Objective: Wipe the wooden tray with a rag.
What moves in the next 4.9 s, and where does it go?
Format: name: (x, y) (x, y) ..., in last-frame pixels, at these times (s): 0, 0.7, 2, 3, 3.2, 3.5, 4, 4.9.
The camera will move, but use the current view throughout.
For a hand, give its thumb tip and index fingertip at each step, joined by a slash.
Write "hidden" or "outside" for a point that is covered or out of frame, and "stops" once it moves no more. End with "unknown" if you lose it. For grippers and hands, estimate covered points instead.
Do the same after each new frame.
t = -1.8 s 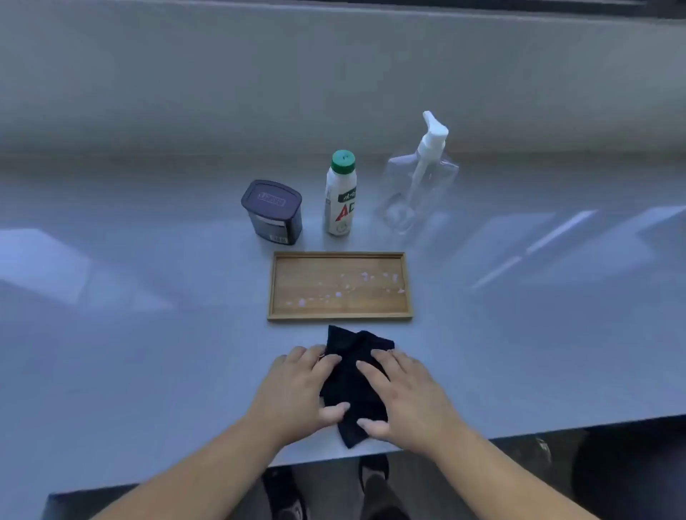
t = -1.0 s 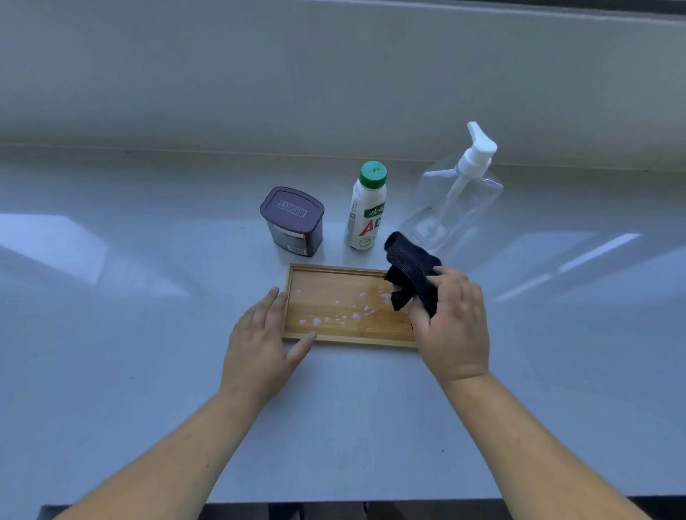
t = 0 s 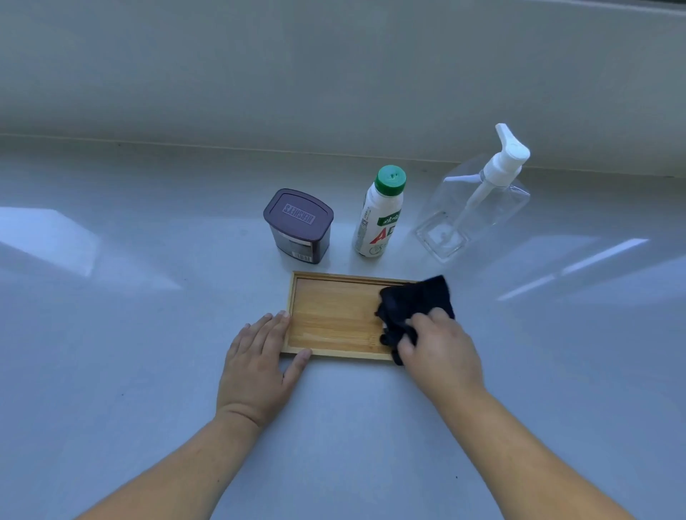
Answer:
dark navy rag: (414, 310) (362, 315) (409, 328) (419, 308) (406, 277) (342, 306) (422, 308) (340, 409)
wooden tray: (362, 317) (362, 317) (362, 317) (367, 322) (362, 309) (376, 314) (365, 329) (371, 330)
left hand: (305, 345)/(283, 319) (303, 350)/(283, 319) (303, 348)/(280, 311) (308, 351)/(292, 316) (307, 349)/(290, 315) (305, 349)/(289, 315) (307, 352)/(290, 318) (316, 482)/(296, 474)
right hand: (409, 337)/(412, 331) (364, 340)/(363, 338) (409, 355)/(412, 358) (421, 329)/(415, 311) (405, 293)/(401, 276) (343, 329)/(335, 311) (415, 322)/(413, 309) (354, 484)/(346, 474)

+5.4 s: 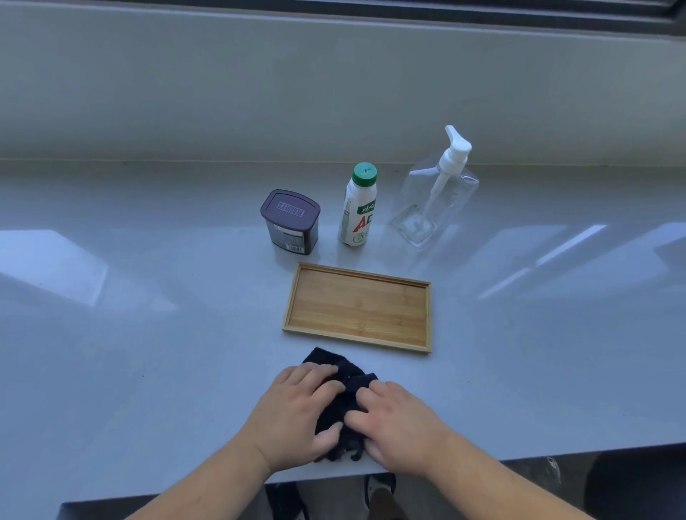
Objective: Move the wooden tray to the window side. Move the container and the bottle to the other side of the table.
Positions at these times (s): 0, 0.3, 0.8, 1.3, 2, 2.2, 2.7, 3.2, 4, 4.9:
dark navy rag: (344, 400) (362, 409) (355, 398) stops
wooden tray: (359, 308) (359, 308) (359, 308) (363, 307) (454, 298) (495, 290) (558, 242) (526, 192) (524, 179) (518, 181)
left hand: (340, 430)/(337, 397) (358, 429)/(336, 408) (370, 373)/(342, 374) (313, 295)/(282, 296) (398, 294)/(395, 299) (447, 287)/(441, 291) (529, 243)/(533, 241) (502, 185)/(468, 188) (510, 171)/(478, 172) (303, 225)/(254, 202)
right hand: (368, 442)/(361, 432) (409, 417)/(393, 411) (423, 370)/(405, 350) (430, 297)/(433, 296) (551, 279)/(528, 285) (592, 270)/(565, 277) (649, 217)/(616, 229) (607, 158)/(579, 173) (592, 156)/(584, 160) (360, 244)/(354, 241)

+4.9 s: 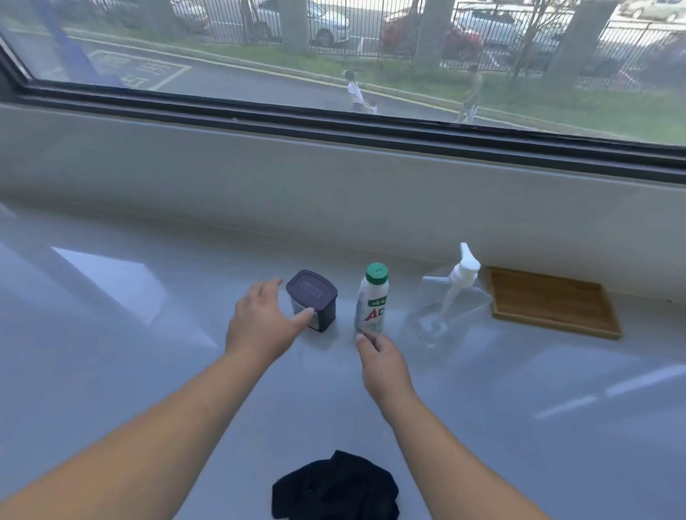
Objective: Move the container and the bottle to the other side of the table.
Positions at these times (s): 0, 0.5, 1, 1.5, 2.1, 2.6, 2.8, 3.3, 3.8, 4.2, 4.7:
purple lidded container: (313, 299) (321, 300) (223, 310) outside outside outside outside stops
white bottle with green cap: (372, 300) (372, 300) (372, 300) (372, 300) (372, 300) (372, 300) (372, 300) (372, 300) (372, 300) (336, 294) outside
left hand: (311, 309)/(277, 281) (331, 305)/(308, 268) (214, 321)/(185, 278) outside unknown
right hand: (360, 337)/(358, 331) (331, 315)/(340, 307) (209, 330)/(206, 328) outside outside outside outside (214, 375)/(208, 371) (392, 325)/(388, 325) (351, 311)/(343, 313) (85, 354)/(81, 367)

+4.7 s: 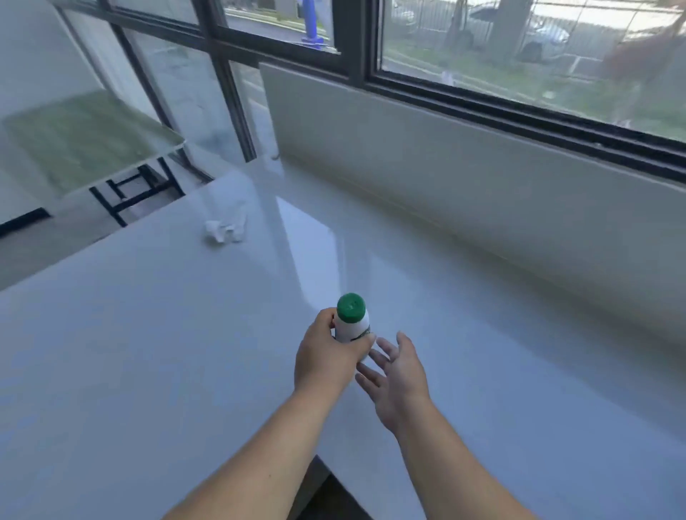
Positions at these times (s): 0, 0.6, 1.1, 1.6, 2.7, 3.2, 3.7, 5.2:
white bottle with green cap: (352, 325) outside outside outside stops
clear pump bottle: hidden hidden hidden hidden outside (602, 332) (136, 329) outside
left hand: (372, 335)/(351, 321) outside outside (193, 421)/(188, 420) outside (653, 374)/(563, 296) (158, 348)/(87, 322) (144, 450)/(123, 436)
right hand: (396, 335)/(375, 341) outside outside (241, 386)/(238, 381) outside (613, 370)/(600, 364) (184, 348)/(190, 338) (176, 410)/(196, 393)

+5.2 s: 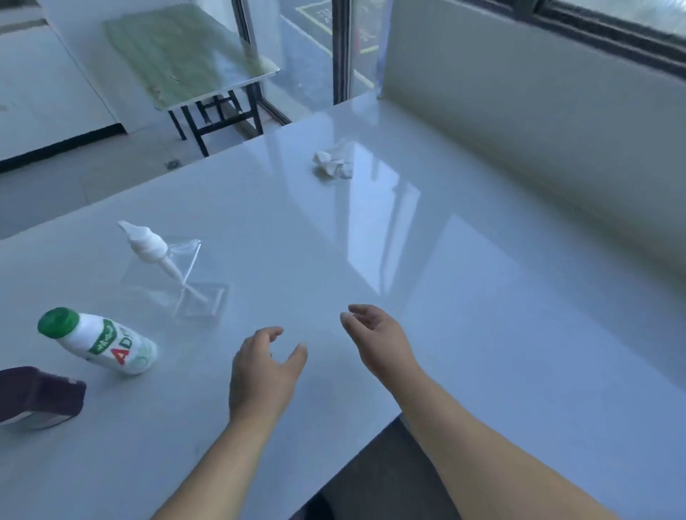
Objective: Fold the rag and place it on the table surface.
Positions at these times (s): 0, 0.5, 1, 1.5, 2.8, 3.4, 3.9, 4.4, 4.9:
left hand: (301, 346)/(277, 330) outside outside outside outside outside outside outside outside
right hand: (343, 314)/(346, 306) outside outside outside outside outside outside outside outside

